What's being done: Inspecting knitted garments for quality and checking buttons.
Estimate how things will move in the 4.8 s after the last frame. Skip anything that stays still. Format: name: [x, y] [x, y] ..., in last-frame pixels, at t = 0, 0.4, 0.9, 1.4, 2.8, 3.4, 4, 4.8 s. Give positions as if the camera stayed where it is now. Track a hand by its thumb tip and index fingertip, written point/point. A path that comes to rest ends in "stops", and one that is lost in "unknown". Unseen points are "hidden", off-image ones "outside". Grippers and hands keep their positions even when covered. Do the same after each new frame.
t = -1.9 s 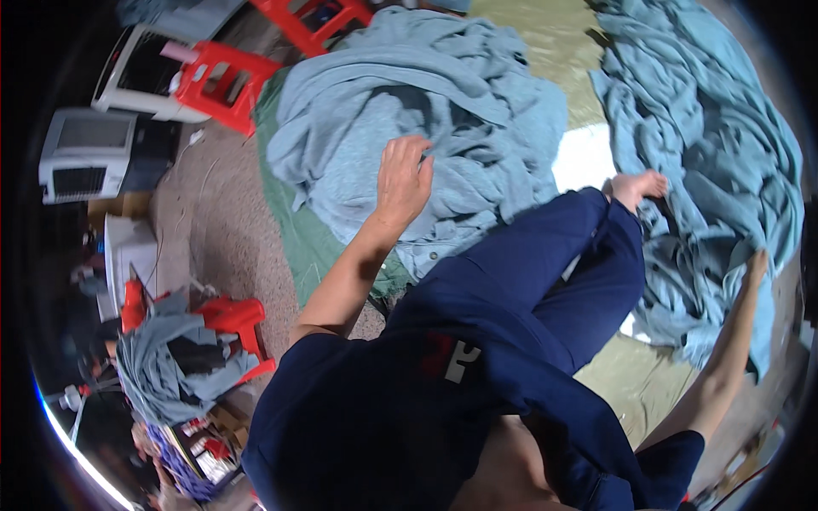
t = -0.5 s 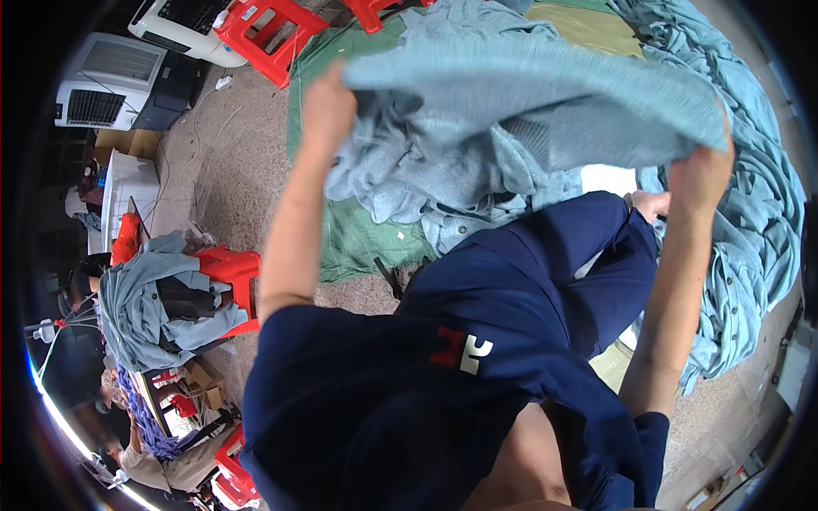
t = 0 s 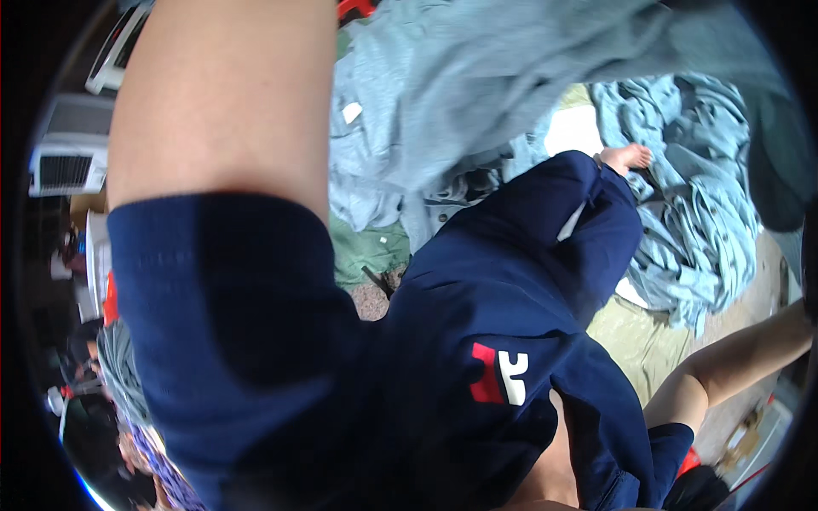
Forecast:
light blue knitted cardigan: [643, 166] [768, 291] [523, 204] [521, 230] [580, 239] [562, 230] [545, 207] [587, 213]

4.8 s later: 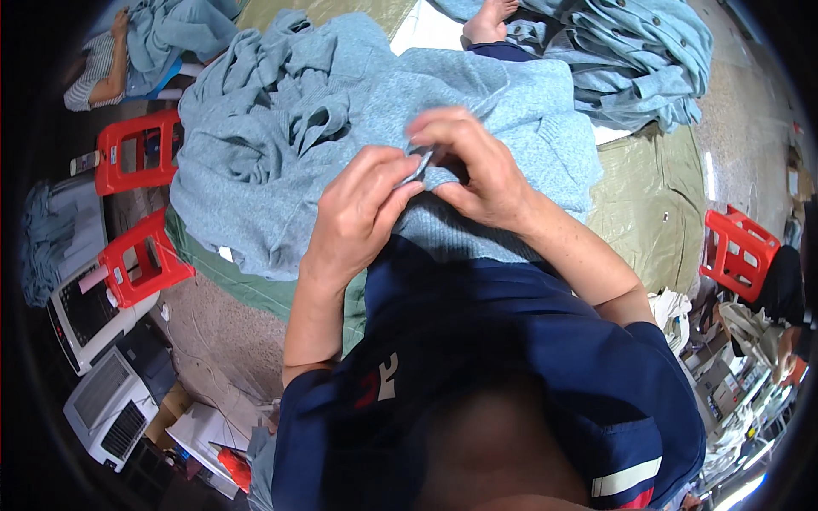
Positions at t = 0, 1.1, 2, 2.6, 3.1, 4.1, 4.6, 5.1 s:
light blue knitted cardigan: [486, 128] [461, 157] [465, 133] [471, 123] [508, 125] [454, 159] [487, 148] [476, 123]
left hand: [417, 187]/[411, 162] [405, 157]/[389, 143] [451, 195]/[439, 163] [453, 204]/[437, 166] [415, 180]/[412, 170] [314, 206]/[311, 201] [416, 157]/[421, 146] [449, 186]/[435, 158]
right hand: [435, 178]/[427, 156] [478, 135]/[470, 116] [464, 195]/[468, 187] [463, 186]/[461, 177] [444, 169]/[456, 164] [535, 157]/[532, 140] [507, 203]/[503, 189] [469, 185]/[465, 178]

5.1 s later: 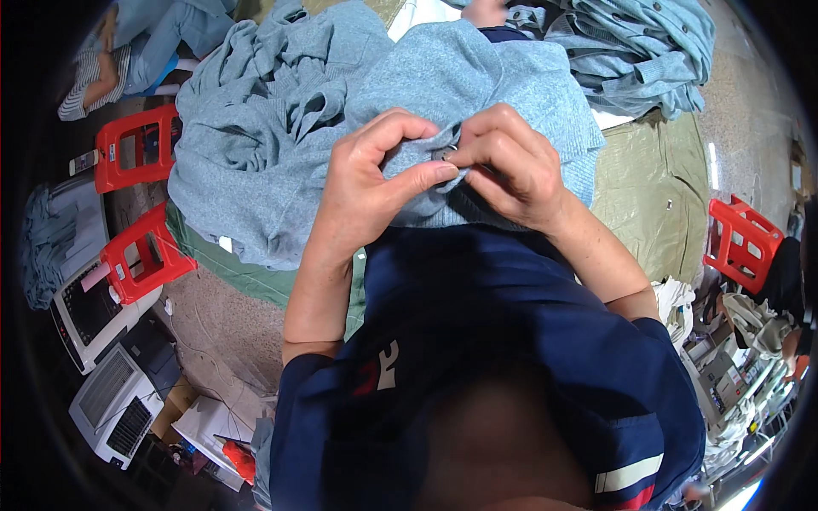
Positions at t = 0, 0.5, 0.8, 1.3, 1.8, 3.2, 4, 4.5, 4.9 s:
light blue knitted cardigan: [473, 102] [471, 107] [466, 102] [461, 128] [456, 132] [486, 110] [675, 34] [647, 19] [647, 19]
light blue knitted cardigan: [249, 207] [249, 207] [249, 207] [249, 207] [249, 207] [249, 207] [249, 207] [249, 207] [206, 246]
left hand: [446, 166]/[431, 137] [449, 164]/[441, 157] [434, 137]/[428, 128] [361, 202]/[339, 192] [339, 172]/[336, 148] [427, 171]/[435, 158] [334, 137]/[326, 123] [306, 148]/[283, 134] [229, 171]/[211, 182]
right hand: [467, 165]/[462, 157] [469, 151]/[469, 138] [481, 139]/[474, 123] [537, 146]/[535, 132] [533, 129]/[529, 115] [455, 169]/[469, 157] unknown

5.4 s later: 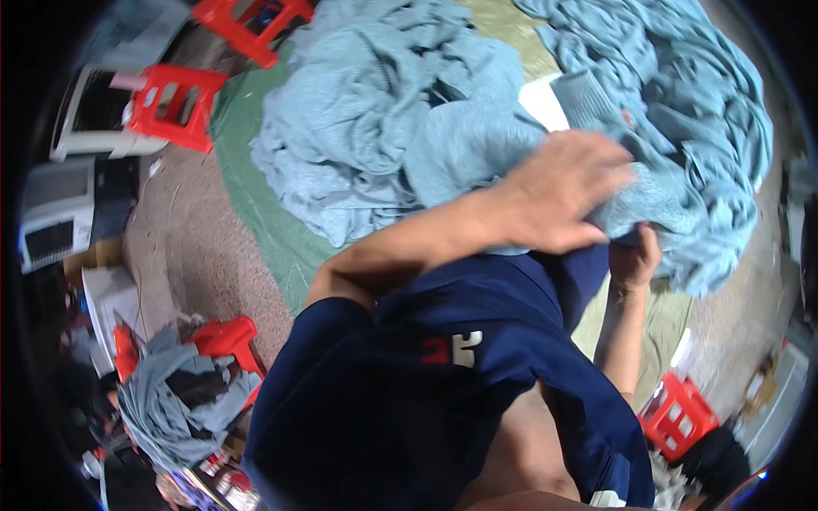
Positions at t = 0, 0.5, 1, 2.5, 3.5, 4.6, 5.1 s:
light blue knitted cardigan: [524, 160] [571, 228] [680, 268] [557, 266] [628, 192] [528, 248] [524, 237]
left hand: [598, 235]/[632, 175] [499, 269]/[508, 253] [670, 315]/[689, 317] [541, 208]/[534, 206] [511, 192]/[524, 179] [344, 215]/[349, 223] [359, 255]/[357, 210]
right hand: [644, 224]/[641, 187] [666, 283]/[664, 265] [792, 347]/[797, 313] [611, 319]/[613, 304] [722, 229]/[721, 211] [575, 332]/[573, 328] [613, 286]/[620, 274]

